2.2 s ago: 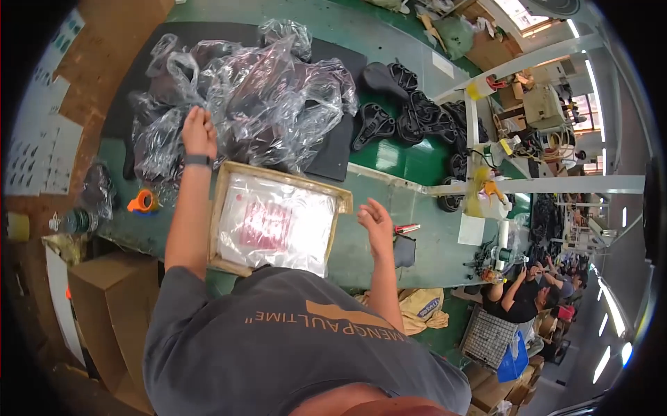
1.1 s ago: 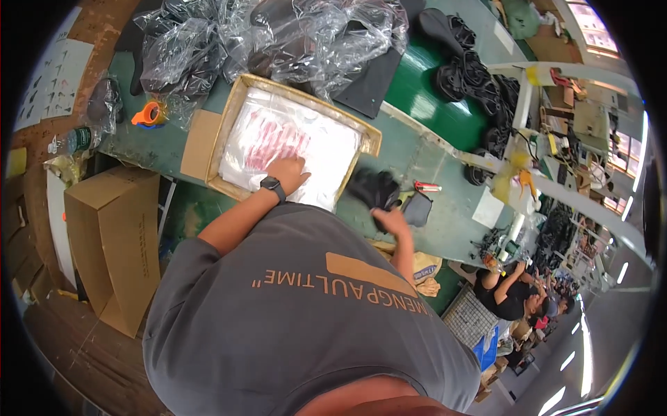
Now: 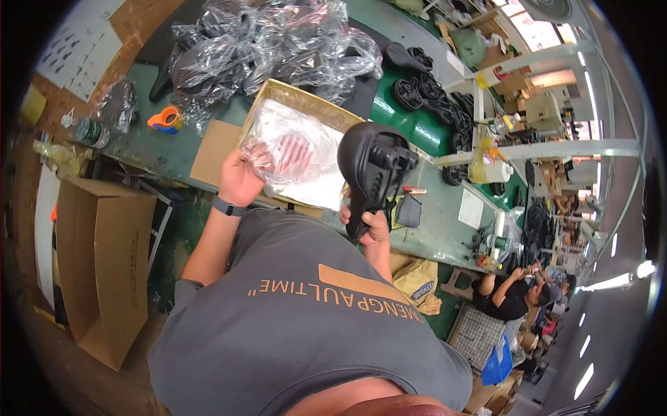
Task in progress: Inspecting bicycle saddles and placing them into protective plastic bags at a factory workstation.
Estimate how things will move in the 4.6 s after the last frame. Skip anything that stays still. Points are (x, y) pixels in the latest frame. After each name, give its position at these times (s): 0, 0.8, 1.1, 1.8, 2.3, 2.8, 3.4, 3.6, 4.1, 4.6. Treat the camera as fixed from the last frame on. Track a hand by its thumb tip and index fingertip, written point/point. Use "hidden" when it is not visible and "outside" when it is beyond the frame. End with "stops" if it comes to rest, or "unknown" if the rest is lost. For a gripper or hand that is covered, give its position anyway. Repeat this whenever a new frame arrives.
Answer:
black bicycle saddle: (373, 168) (337, 149) (381, 131) (244, 19) hidden hidden hidden hidden hidden hidden
black bicycle saddle: (406, 95) (406, 95) (406, 95) (406, 95) (413, 83) (370, 207) (366, 232) (371, 228) (377, 157) (400, 156)
clear plastic bag: (287, 156) (334, 105) (380, 133) (232, 20) hidden hidden hidden hidden hidden hidden
clear plastic bag: hidden hidden hidden hidden hidden (314, 151) (314, 151) (323, 162) (318, 158) (310, 153)
left hand: (250, 157)/(252, 145) (342, 180)/(349, 172) (332, 159)/(339, 157) (250, 44)/(248, 50) (296, 121)/(295, 117) (331, 177)/(323, 172) (326, 161)/(324, 163) (315, 148)/(316, 152) (315, 159)/(317, 160) (273, 145)/(279, 138)
right hand: (368, 217)/(353, 189) (336, 195)/(374, 158) (364, 171)/(372, 156) (400, 79)/(406, 85) (414, 103)/(401, 99) (349, 224)/(358, 224) (361, 237)/(348, 232) (357, 223)/(348, 217) (339, 171)/(333, 157) (349, 172)/(350, 159)

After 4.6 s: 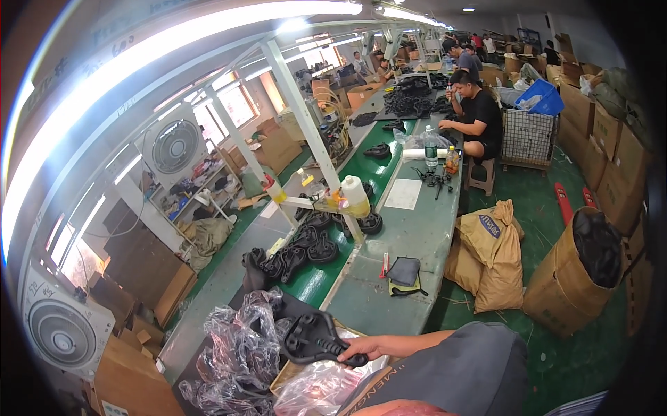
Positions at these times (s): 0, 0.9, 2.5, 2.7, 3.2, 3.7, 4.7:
black bicycle saddle: (316, 339) (326, 330) (303, 329) (228, 362) outside stops
clear plastic bag: (321, 385) (337, 381) (299, 324) (228, 357) outside stops
left hand: (316, 402)/(313, 396) outside (314, 376)/(308, 368) (235, 388)/(237, 383) (288, 378)/(284, 375) (299, 399)/(294, 399) outside
right hand: (340, 359)/(334, 353) (351, 353)/(341, 340) (354, 373)/(329, 360) (355, 358)/(329, 348) (371, 347)/(350, 335) (374, 341)/(353, 335) (316, 407)/(309, 390)

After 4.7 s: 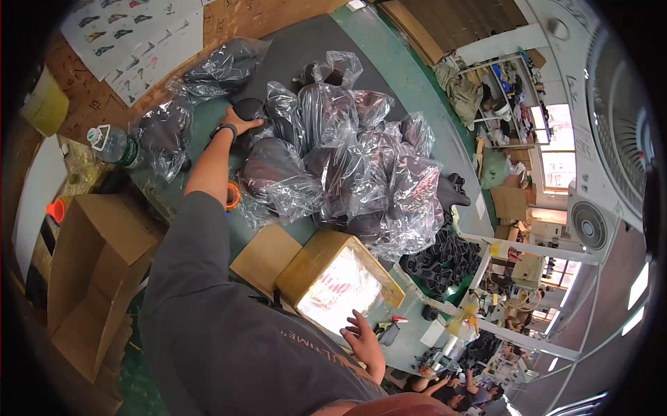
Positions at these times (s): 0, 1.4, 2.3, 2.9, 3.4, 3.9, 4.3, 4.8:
black bicycle saddle: (248, 112) (418, 362) (417, 387) (374, 347) (251, 175) (219, 95) (219, 95) hidden
clear plastic bag: hidden hidden (445, 374) (379, 359) (247, 160) (219, 95) (219, 95) hidden
orange tape dispenser: (231, 196) (231, 196) (231, 196) (231, 196) (231, 196) (217, 193) (255, 252) (281, 289)
left hand: (259, 122)/(228, 108) (384, 374)/(405, 358) (431, 381)/(431, 378) (358, 415)/(360, 413) (236, 294)/(229, 281) (227, 216)/(223, 194) (260, 267)/(253, 253) (313, 284)/(304, 268)
right hand: (343, 330)/(356, 310) (370, 353)/(401, 335) (376, 387)/(402, 375) (364, 355)/(368, 329) (300, 219)/(299, 205) (328, 323)/(329, 311) (331, 327)/(331, 317) (384, 325)/(386, 316)

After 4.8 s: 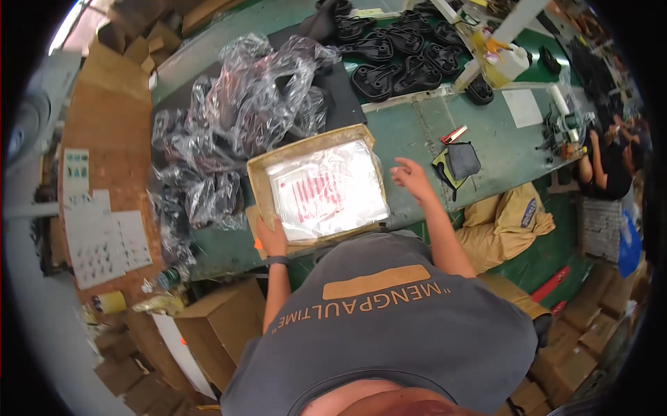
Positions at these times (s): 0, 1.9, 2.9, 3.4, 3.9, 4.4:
black bicycle saddle: (375, 80) (414, 156) (390, 166) (448, 150) (414, 146) (419, 159)
clear plastic bag: hidden (345, 188) (369, 184) (385, 182) (381, 194) (377, 194)
left hand: (276, 217)/(262, 214) (350, 188)/(348, 195) (365, 195)/(368, 194) (358, 165)/(361, 165) (393, 192)/(394, 197) (361, 137)/(363, 143)
right hand: (394, 170)/(395, 159) (424, 180)/(408, 174) (405, 217)/(394, 184) (444, 190)/(432, 176) (419, 194)/(409, 171) (430, 211)/(429, 168)

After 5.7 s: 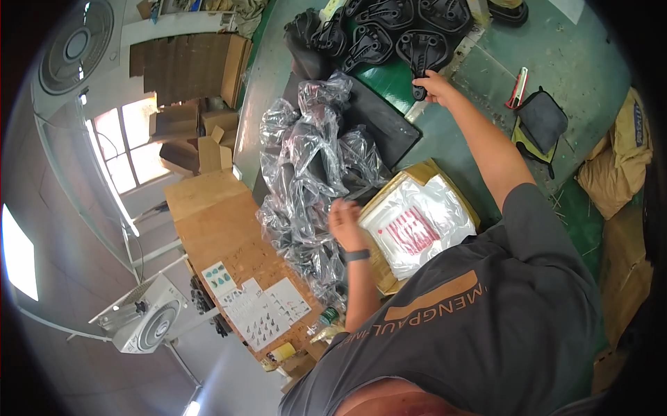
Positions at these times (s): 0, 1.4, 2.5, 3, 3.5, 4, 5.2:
black bicycle saddle: (424, 54) (494, 197) (410, 234) (422, 229) (437, 217) (328, 232) hidden
black bicycle saddle: hidden (452, 26) (452, 26) (452, 26) (452, 26) (452, 26) (431, 18)
clear plastic bag: hidden (413, 227) (412, 255) (411, 263) (438, 223) (342, 212) hidden
left hand: (344, 204)/(343, 199) (425, 214)/(431, 212) (417, 250)/(422, 248) (366, 278)/(369, 269) (448, 305)/(449, 304) (342, 237)/(349, 226) (452, 229)/(443, 220)
right hand: (413, 79)/(421, 73) (498, 218)/(497, 204) (428, 244)/(421, 229) (456, 253)/(440, 215) (465, 235)/(467, 185) (433, 276)/(413, 255) (439, 4)/(442, 9)

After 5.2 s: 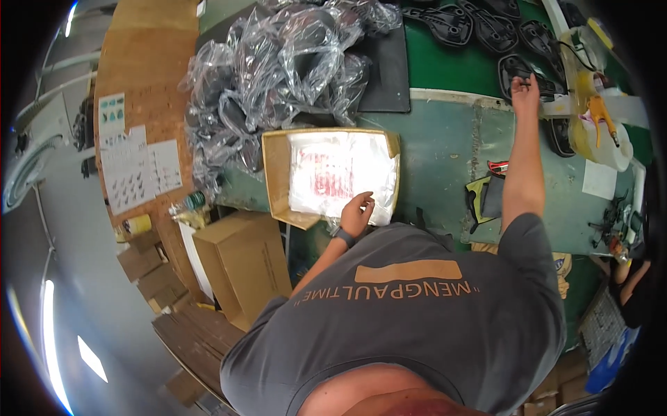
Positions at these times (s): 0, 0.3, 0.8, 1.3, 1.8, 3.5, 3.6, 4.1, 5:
black bicycle saddle: (518, 76) (460, 130) (408, 183) (412, 200) (411, 275) (223, 84) (224, 83) (211, 79) hidden
black bicycle saddle: (445, 24) (445, 24) (445, 24) (445, 24) (445, 24) (445, 24) (423, 35) (411, 35) (429, 197)
clear plastic bag: hidden hidden (334, 180) (334, 180) (341, 218) (222, 80) (223, 79) (211, 79) hidden
left hand: (373, 206)/(371, 193) (375, 205)/(368, 196) (347, 220)/(343, 211) (346, 215)/(344, 211) (347, 210)/(356, 209) (234, 100)/(236, 105) (243, 109)/(245, 112) (320, 175)/(315, 164) (387, 184)/(381, 182)
right hand: (527, 73)/(523, 76) (489, 133)/(470, 134) (427, 199)/(454, 178) (416, 200)/(418, 195) (401, 260)/(412, 232) (422, 75)/(433, 64) (425, 46)/(441, 43) (436, 42)/(433, 44) (434, 226)/(457, 203)

